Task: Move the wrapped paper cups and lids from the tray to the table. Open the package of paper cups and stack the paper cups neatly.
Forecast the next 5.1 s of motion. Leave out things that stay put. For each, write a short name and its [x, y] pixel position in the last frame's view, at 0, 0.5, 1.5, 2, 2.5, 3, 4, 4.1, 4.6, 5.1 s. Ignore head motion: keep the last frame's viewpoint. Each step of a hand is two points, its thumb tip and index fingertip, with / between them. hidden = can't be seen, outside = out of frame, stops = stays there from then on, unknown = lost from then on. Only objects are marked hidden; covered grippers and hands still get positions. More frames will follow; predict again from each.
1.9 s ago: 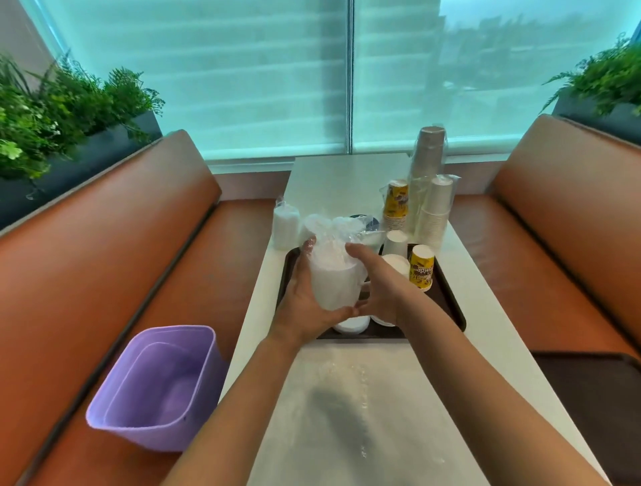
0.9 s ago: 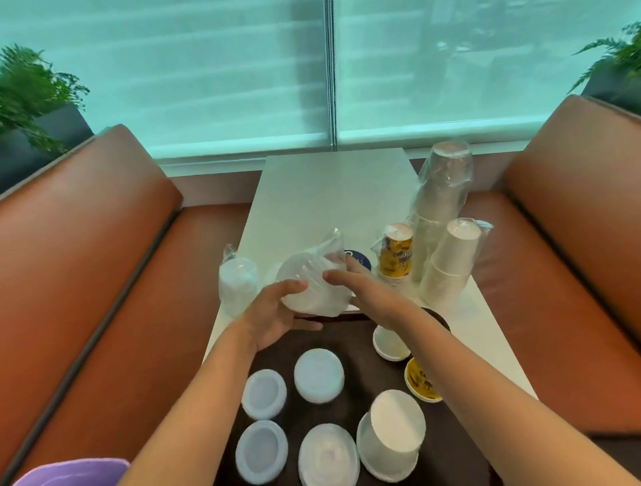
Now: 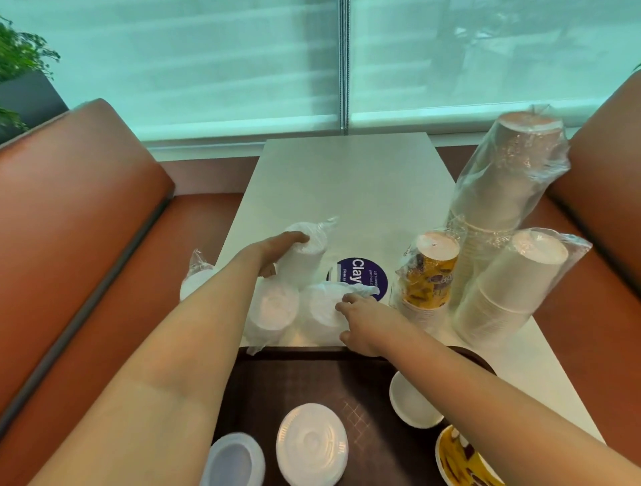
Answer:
plastic sleeve of white paper cups: [511, 289] [511, 289] [511, 289] [511, 289] [513, 291] [504, 294] outside outside outside outside
left hand: [308, 238]/[297, 253] [299, 234]/[289, 218] outside outside/[630, 295] [570, 286]/[565, 223] [549, 284]/[539, 247] unknown
right hand: [342, 331]/[336, 304] [325, 337]/[315, 303] outside [596, 440]/[583, 405] [493, 345]/[519, 301] [469, 337]/[502, 304] outside outside outside outside

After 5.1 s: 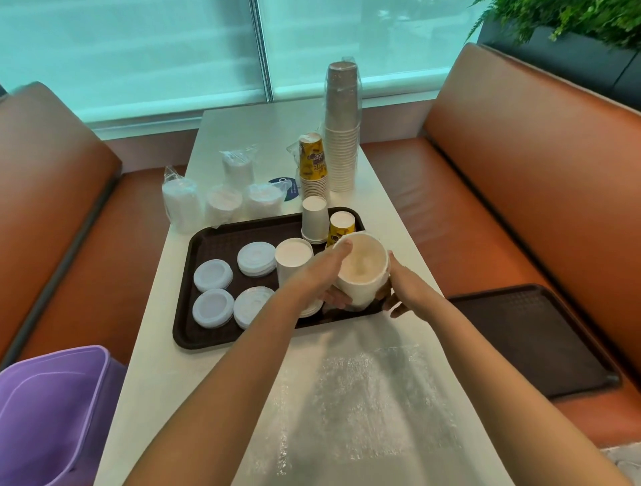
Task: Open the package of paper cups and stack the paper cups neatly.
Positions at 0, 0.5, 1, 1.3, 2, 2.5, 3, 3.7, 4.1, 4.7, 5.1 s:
plastic sleeve of white paper cups: [361, 271] [366, 254] [357, 248] [360, 252] [362, 250] [362, 250] [363, 249] [357, 241] [355, 239] [356, 244] [358, 248]
short stack of large white paper cups: [294, 270] [294, 270] [304, 262] [300, 242] [293, 232] [280, 221] [274, 220] stops
white paper cup: [314, 219] [314, 219] [314, 219] [314, 219] [314, 219] [314, 219] [319, 218] [307, 237] [296, 254] stops
left hand: [350, 242]/[349, 252] [344, 211]/[333, 224] [320, 260]/[307, 228] [312, 236]/[300, 207] [302, 229]/[294, 196] [299, 208]/[284, 183] [315, 219]/[325, 193] [342, 241]/[326, 192] [369, 257]/[340, 232] [376, 237]/[335, 197] [369, 264]/[331, 225]
right hand: [384, 257]/[372, 289] [337, 277]/[373, 225] [331, 285]/[369, 236] [338, 286]/[363, 250] [339, 282]/[367, 252] [339, 280]/[364, 252] [339, 278]/[365, 251] [342, 249]/[385, 213] [333, 265]/[356, 242] [333, 251]/[369, 209] [333, 279]/[368, 239]

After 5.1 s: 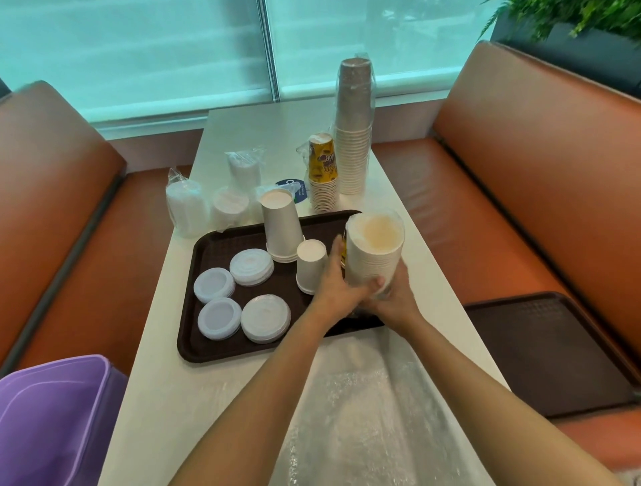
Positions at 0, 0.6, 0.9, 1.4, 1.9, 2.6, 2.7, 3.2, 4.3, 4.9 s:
plastic sleeve of white paper cups: [373, 256] [369, 254] [368, 258] [366, 257] [370, 264] [365, 267] stops
white paper cup: hidden hidden hidden hidden hidden [368, 235] [369, 232] [361, 219] [306, 210] [312, 263]
left hand: [386, 275]/[344, 231] [381, 278]/[353, 244] [381, 304]/[349, 258] [382, 275]/[358, 245] [395, 244]/[369, 198] [380, 238]/[382, 228] [378, 238]/[381, 226] [358, 223]/[383, 203] [326, 235]/[295, 215] [331, 286]/[296, 258]
right hand: [346, 290]/[383, 246] [346, 280]/[377, 253] [349, 298]/[366, 273] [339, 271]/[383, 229] [337, 301]/[380, 250] [359, 252]/[379, 224] [341, 255]/[378, 221] [335, 267]/[373, 225] [343, 270]/[375, 224] [339, 271]/[377, 224]

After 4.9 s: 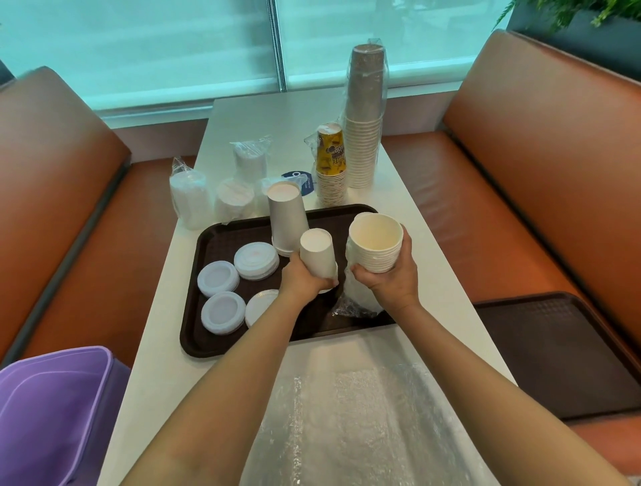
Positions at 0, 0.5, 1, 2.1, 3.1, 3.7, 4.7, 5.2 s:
white paper cup: hidden hidden [430, 261] [531, 231] [321, 215] [341, 261] [407, 281] [407, 281]
white paper cup: hidden hidden hidden hidden hidden hidden [382, 233] [366, 231]
left hand: [338, 282]/[302, 253] [315, 283]/[297, 261] [399, 252]/[389, 224] [365, 199]/[384, 143] [322, 214]/[276, 205] [335, 240]/[293, 220] [371, 244]/[398, 216] [376, 225]/[392, 194]
right hand: [348, 267]/[388, 219] [349, 272]/[389, 229] [350, 277]/[382, 232] [355, 285]/[382, 236] [348, 285]/[382, 236] [351, 285]/[378, 238] [350, 287]/[373, 243] [348, 285]/[373, 243]

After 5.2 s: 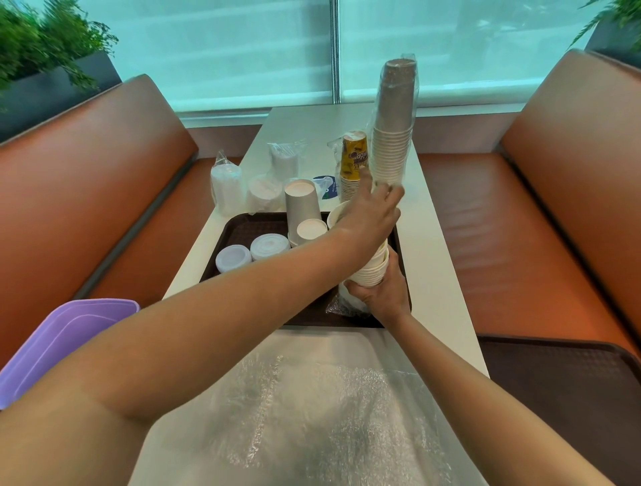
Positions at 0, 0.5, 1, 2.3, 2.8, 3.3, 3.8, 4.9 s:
plastic sleeve of white paper cups: [367, 276] [364, 273] [363, 273] [365, 279] [364, 279] [366, 278] [366, 278] [370, 293]
white paper cup: [351, 225] [368, 214] [305, 211] [313, 233] [313, 233] [313, 233] hidden hidden
white paper cup: hidden hidden hidden [372, 236] [363, 252] [324, 162] [316, 236] [319, 243]
left hand: [368, 225]/[390, 197] [343, 222]/[357, 171] [328, 229]/[290, 213] [389, 251]/[383, 206] [358, 263]/[355, 225] [345, 188]/[306, 157] [334, 255]/[294, 226] [381, 271]/[406, 230]
right hand: [341, 282]/[374, 246] [345, 284]/[386, 236] [344, 285]/[383, 237] [345, 277]/[375, 241] [343, 283]/[372, 242] [345, 283]/[377, 241] [347, 286]/[375, 249] [351, 284]/[369, 254]

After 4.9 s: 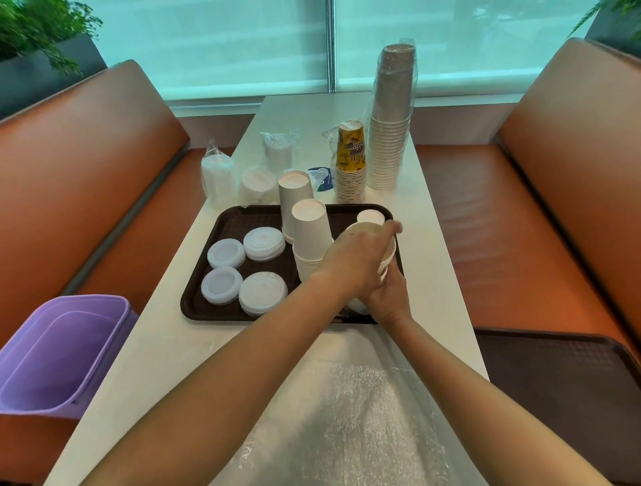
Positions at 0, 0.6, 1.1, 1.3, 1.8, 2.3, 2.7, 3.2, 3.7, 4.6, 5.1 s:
plastic sleeve of white paper cups: [367, 289] [363, 283] [361, 279] [361, 278] [361, 278] [366, 275] [374, 287] [367, 284] [360, 282] [372, 279] [367, 285]
white paper cup: [371, 246] [352, 249] [353, 161] [319, 175] [314, 220] [314, 222] [314, 222] [314, 222] hidden hidden hidden
white paper cup: hidden hidden hidden hidden hidden [365, 261] [367, 252] [347, 247] [350, 153] [312, 217] [312, 217]
left hand: [378, 266]/[405, 224] [372, 254]/[380, 228] [359, 196]/[324, 145] [340, 197]/[296, 172] [348, 241]/[329, 220] [382, 273]/[377, 269] [373, 274]/[408, 227] [370, 265]/[381, 237] [364, 183]/[322, 137] [385, 285]/[384, 247] [385, 287]/[386, 245]
right hand: [347, 280]/[366, 249] [345, 285]/[365, 250] [341, 283]/[370, 245] [342, 281]/[370, 245] [343, 284]/[367, 251] [357, 276]/[371, 252] [346, 287]/[367, 255] [352, 290]/[369, 253] [339, 288]/[367, 254] [350, 283]/[358, 264] [343, 293]/[367, 255]

